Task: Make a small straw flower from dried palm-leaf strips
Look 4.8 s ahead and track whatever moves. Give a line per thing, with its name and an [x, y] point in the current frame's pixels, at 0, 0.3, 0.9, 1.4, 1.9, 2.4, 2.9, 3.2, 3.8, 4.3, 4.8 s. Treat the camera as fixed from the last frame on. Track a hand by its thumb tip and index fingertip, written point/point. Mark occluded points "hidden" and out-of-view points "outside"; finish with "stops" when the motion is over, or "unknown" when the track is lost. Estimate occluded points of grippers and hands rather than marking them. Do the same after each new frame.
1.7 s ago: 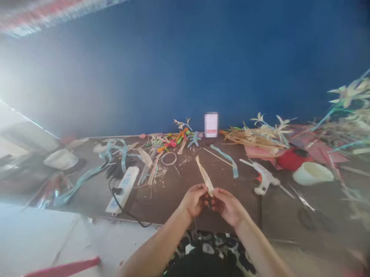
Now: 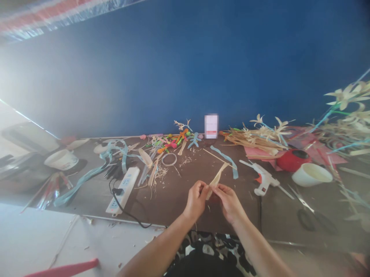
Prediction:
dried palm-leaf strip: [216, 180] [214, 183] [211, 178] [212, 180] [213, 180] [215, 181] [217, 182] [218, 180] [211, 172] [202, 175] [200, 178]
left hand: [209, 187]/[209, 191] [207, 184]/[210, 190] [208, 181]/[207, 189] [208, 179]/[209, 188] [209, 180]/[212, 189] [213, 183]/[215, 191] [212, 190]/[213, 193] [212, 192]/[210, 183] [211, 188]/[214, 189] [206, 185]/[210, 186] [208, 188]/[209, 187]
right hand: [213, 187]/[213, 191] [214, 187]/[212, 189] [212, 189]/[207, 192] [213, 190]/[213, 194] [213, 187]/[211, 190] [217, 182]/[216, 187] [216, 180]/[215, 185] [218, 178]/[217, 182] [215, 179]/[213, 181] [211, 192]/[209, 188] [212, 191]/[210, 193]

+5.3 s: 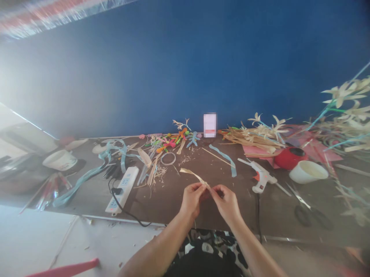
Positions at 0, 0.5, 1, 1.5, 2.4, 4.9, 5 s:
dried palm-leaf strip: [198, 178] [198, 176] [199, 179] [202, 183] [204, 177] [203, 171] [205, 171]
black-handled scissors: [308, 209] [308, 209] [308, 209] [308, 209] [308, 209] hidden [250, 218]
left hand: [206, 185]/[207, 186] [205, 186]/[207, 186] [202, 181]/[204, 181] [193, 170]/[193, 167] [203, 181]/[204, 178] [207, 185]/[205, 185] [208, 187]/[206, 186]

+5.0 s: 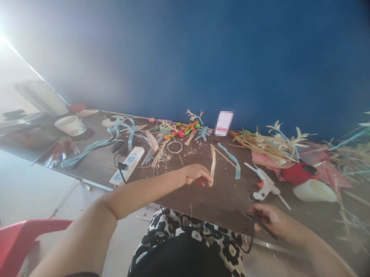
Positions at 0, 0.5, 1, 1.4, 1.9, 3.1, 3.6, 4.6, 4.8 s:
dried palm-leaf strip: [213, 165] [219, 173] [217, 173] [216, 173] [207, 162] [221, 175] [222, 176] [213, 166] [210, 163]
black-handled scissors: [254, 219] [243, 211] [244, 210] [242, 209] [248, 208] [237, 181] [236, 181] [233, 184] [224, 197]
left hand: [213, 181]/[211, 180] [216, 189]/[214, 187] [216, 189]/[214, 186] [215, 189]/[213, 187] [211, 176]/[209, 175] [222, 184]/[220, 189] [223, 187]/[219, 189] [213, 175]/[212, 178] [211, 171]/[209, 174]
right hand: [252, 225]/[254, 221] [241, 217]/[245, 213] [240, 216]/[245, 212] [238, 214]/[244, 210] [243, 212]/[248, 211] [222, 183]/[227, 181] [221, 183]/[226, 181] [222, 187]/[223, 187] [215, 201]/[218, 202]

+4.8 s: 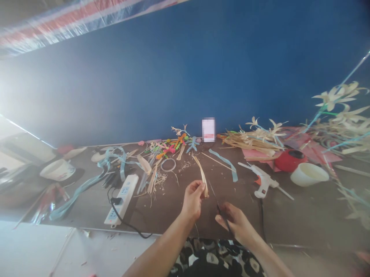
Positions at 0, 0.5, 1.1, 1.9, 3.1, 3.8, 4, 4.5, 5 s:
dried palm-leaf strip: [203, 175] [201, 175] [204, 179] [208, 179] [211, 181] [211, 182] [211, 183] [216, 180] [215, 181]
black-handled scissors: [220, 211] [220, 213] [221, 209] [227, 214] [228, 212] [231, 212] [232, 212] [231, 211] [224, 206]
left hand: [205, 184]/[205, 187] [203, 184]/[202, 182] [209, 186]/[208, 189] [212, 187]/[209, 185] [213, 188]/[212, 190] [212, 190]/[212, 190] [213, 191]/[212, 191] [211, 192]/[210, 192] [204, 185]/[205, 184]
right hand: [217, 215]/[220, 215] [216, 219]/[224, 221] [217, 216]/[227, 218] [222, 219]/[231, 222] [222, 215]/[232, 222] [228, 217]/[238, 222] [228, 219]/[238, 223] [228, 218]/[239, 221] [220, 207]/[230, 215]

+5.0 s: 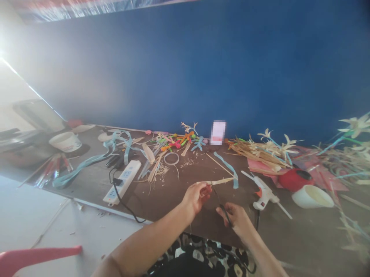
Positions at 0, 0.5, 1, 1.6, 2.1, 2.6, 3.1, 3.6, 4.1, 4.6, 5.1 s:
dried palm-leaf strip: [217, 182] [210, 184] [202, 178] [203, 179] [204, 179] [203, 180] [203, 184] [203, 184] [201, 182] [201, 185] [205, 193]
left hand: [206, 184]/[206, 183] [205, 181]/[205, 182] [203, 176]/[204, 181] [204, 177]/[205, 182] [205, 178]/[205, 181] [204, 178]/[205, 183] [205, 183]/[206, 187] [204, 183]/[204, 186] [201, 180]/[202, 184] [200, 183]/[200, 186] [204, 192]/[204, 196]
right hand: [218, 208]/[227, 218] [217, 207]/[227, 219] [215, 206]/[224, 216] [214, 206]/[221, 215] [215, 204]/[221, 214] [216, 208]/[223, 216] [219, 212]/[228, 216] [218, 212]/[229, 215] [223, 212]/[227, 222] [229, 220]/[230, 230] [223, 212]/[220, 222]

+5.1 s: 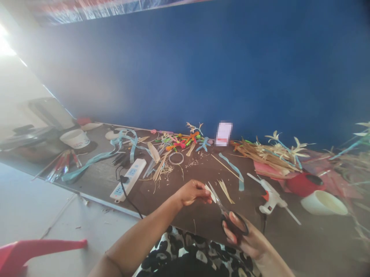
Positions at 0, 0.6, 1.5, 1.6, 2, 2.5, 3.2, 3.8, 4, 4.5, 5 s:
dried palm-leaf strip: [211, 194] [212, 191] [215, 191] [215, 191] [216, 191] [216, 193] [218, 194] [218, 194] [217, 194] [212, 186] [214, 187]
black-handled scissors: [225, 212] [224, 198] [226, 197] [225, 197] [224, 199] [224, 201] [228, 202] [229, 201] [229, 201] [232, 201] [228, 221]
left hand: [210, 193]/[210, 197] [215, 193]/[214, 196] [216, 195]/[214, 195] [217, 194]/[214, 195] [220, 195]/[218, 197] [219, 196]/[216, 198] [220, 198]/[217, 193] [221, 198]/[218, 199] [220, 197]/[217, 199] [214, 187]/[213, 189] [216, 188]/[214, 189]
right hand: [229, 214]/[226, 224] [216, 198]/[222, 197] [217, 198]/[223, 198] [217, 198]/[223, 198] [219, 199]/[225, 199] [219, 201]/[224, 201] [220, 201]/[226, 201] [221, 201]/[227, 202] [221, 201]/[227, 201] [229, 207]/[228, 209] [223, 221]/[230, 225]

